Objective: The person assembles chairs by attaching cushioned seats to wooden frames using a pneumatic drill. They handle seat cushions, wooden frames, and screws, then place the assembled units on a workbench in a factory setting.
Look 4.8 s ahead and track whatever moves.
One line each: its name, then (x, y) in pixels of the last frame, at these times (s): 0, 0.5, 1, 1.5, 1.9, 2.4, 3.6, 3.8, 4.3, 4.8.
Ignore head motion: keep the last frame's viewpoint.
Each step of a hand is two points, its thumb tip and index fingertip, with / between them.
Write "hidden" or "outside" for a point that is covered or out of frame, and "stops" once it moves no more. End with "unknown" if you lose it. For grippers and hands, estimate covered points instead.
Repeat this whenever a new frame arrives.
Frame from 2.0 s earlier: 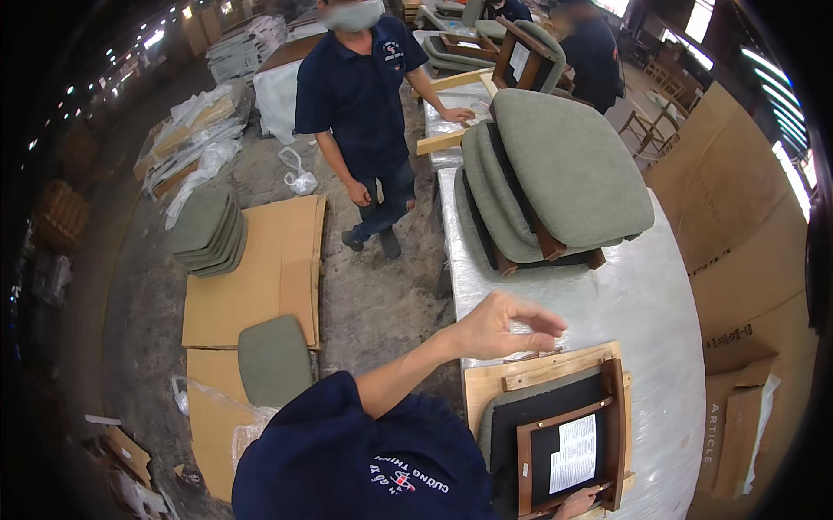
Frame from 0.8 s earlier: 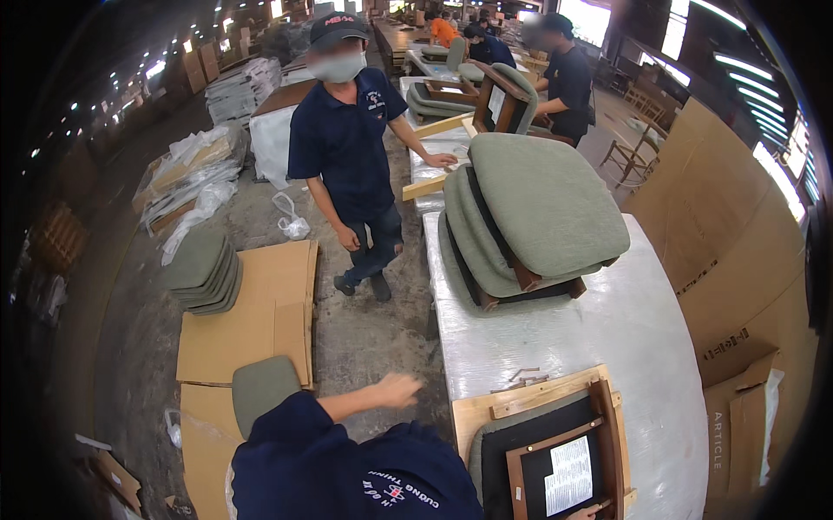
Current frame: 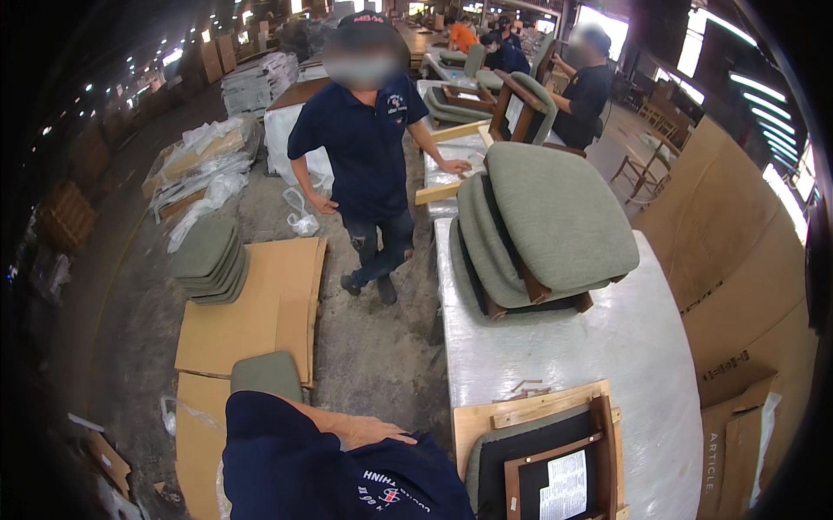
right hand: (590, 507)/(589, 514) (588, 509)/(596, 514) outside/(598, 519) outside/(596, 515) outside/(596, 517) (582, 519)/(593, 511) (583, 508)/(592, 509) (586, 507)/(590, 512) (590, 519)/outside outside

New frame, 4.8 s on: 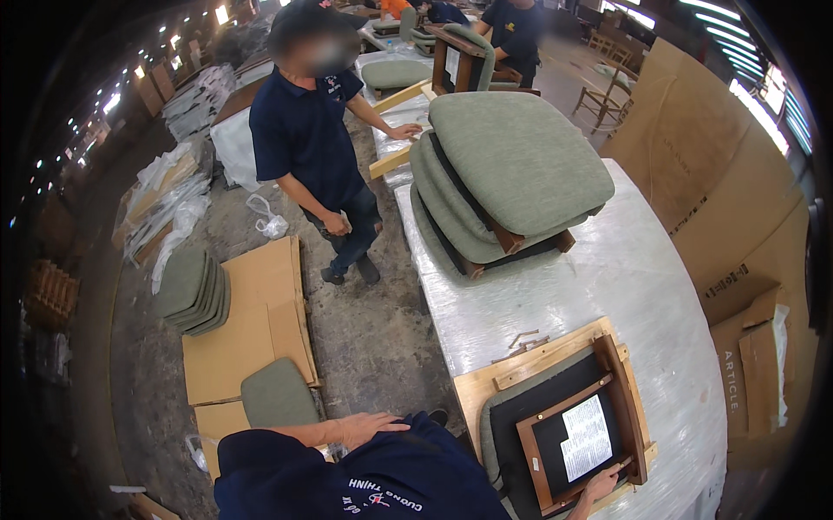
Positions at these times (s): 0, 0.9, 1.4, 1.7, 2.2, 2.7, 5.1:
left hand: (375, 453)/(410, 424) (388, 450)/(418, 422) stops

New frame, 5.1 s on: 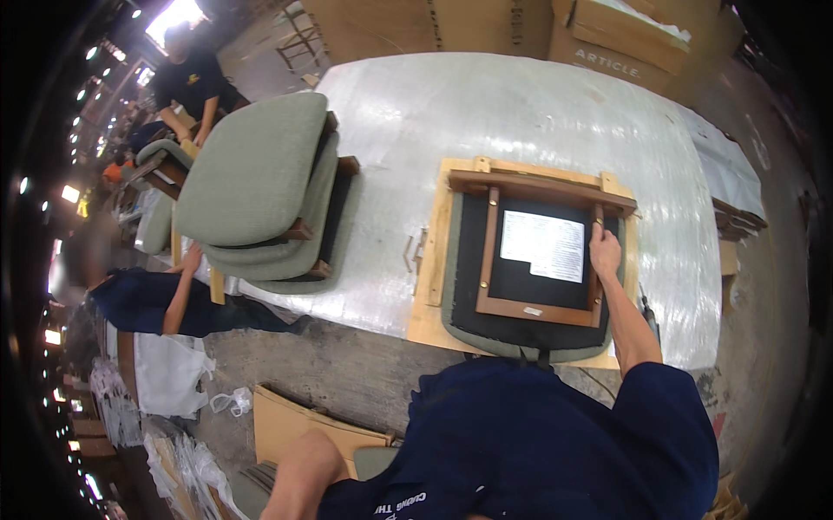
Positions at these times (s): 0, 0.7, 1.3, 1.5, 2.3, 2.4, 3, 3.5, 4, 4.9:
right hand: (597, 224)/(599, 237) (602, 216)/(610, 225) (602, 217)/(610, 225) (602, 217)/(609, 227) (601, 219)/(608, 229) (602, 218)/(611, 228) stops

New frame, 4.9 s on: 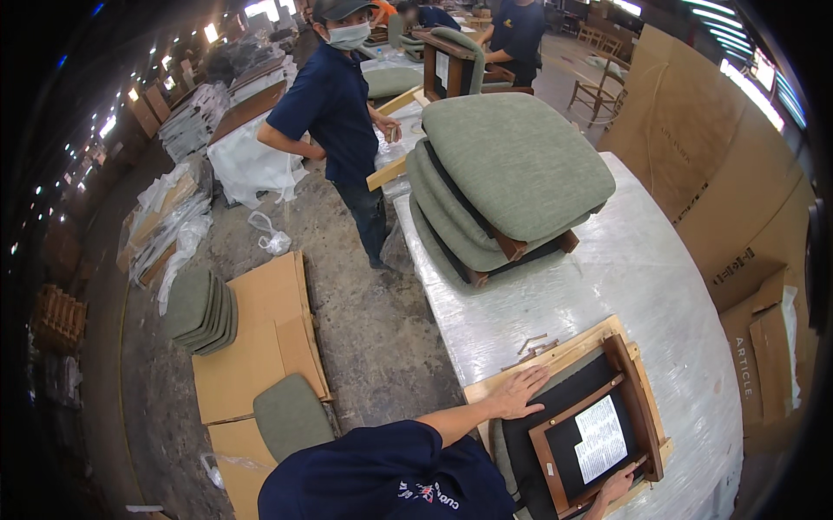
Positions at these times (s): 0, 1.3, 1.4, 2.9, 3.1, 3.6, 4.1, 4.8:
right hand: (635, 463)/(628, 472) (634, 460)/(629, 471) (634, 460)/(629, 471) (629, 462)/(617, 471) (623, 468)/(616, 474) outside outside outside

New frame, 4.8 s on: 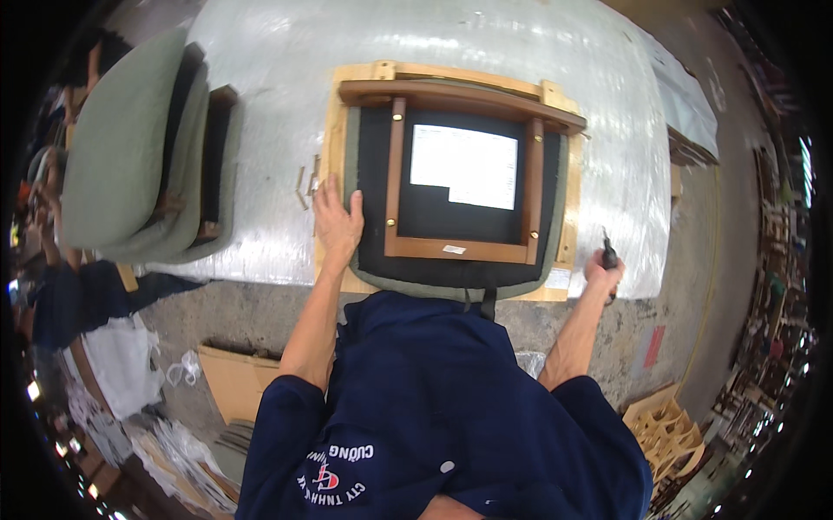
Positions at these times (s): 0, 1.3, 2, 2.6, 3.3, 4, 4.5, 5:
pneumatic drill with orange collar: (609, 261) (603, 286) (600, 281) (593, 267) (590, 262) (621, 139) (598, 122) (590, 107)
left hand: (357, 194)/(330, 175) (438, 250)/(450, 234) stops
right hand: (620, 259)/(613, 255) (596, 231)/(601, 232) (588, 230)/(595, 232) (574, 217)/(581, 216) (574, 214)/(577, 214) (599, 111)/(603, 115) (582, 102)/(583, 108) (577, 91)/(580, 99)

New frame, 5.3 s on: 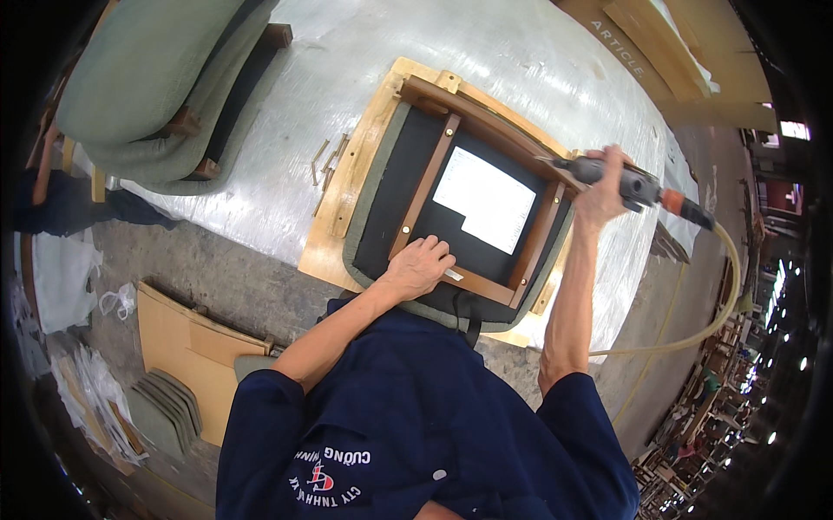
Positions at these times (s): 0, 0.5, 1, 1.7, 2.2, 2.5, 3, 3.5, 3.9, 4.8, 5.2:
pneumatic drill with orange collar: (634, 186) (534, 120) (512, 105) (526, 97) (526, 97) (517, 101) (492, 98) (513, 95) (489, 213) (463, 232) (459, 229)
left hand: (437, 275)/(450, 261) (440, 274)/(448, 263) (443, 271)/(448, 264) (457, 269)/(455, 256) (455, 269)/(455, 257) (451, 271)/(451, 268) (441, 271)/(448, 263) (445, 270)/(448, 264) stops
right hand: (611, 148)/(611, 150) (498, 92)/(504, 95) (477, 85)/(484, 89) (495, 81)/(502, 85) (488, 84)/(495, 79) (478, 90)/(478, 101) (456, 85)/(460, 92) (466, 75)/(473, 78) (440, 192)/(443, 191) (418, 215)/(424, 209) (413, 212)/(421, 209)

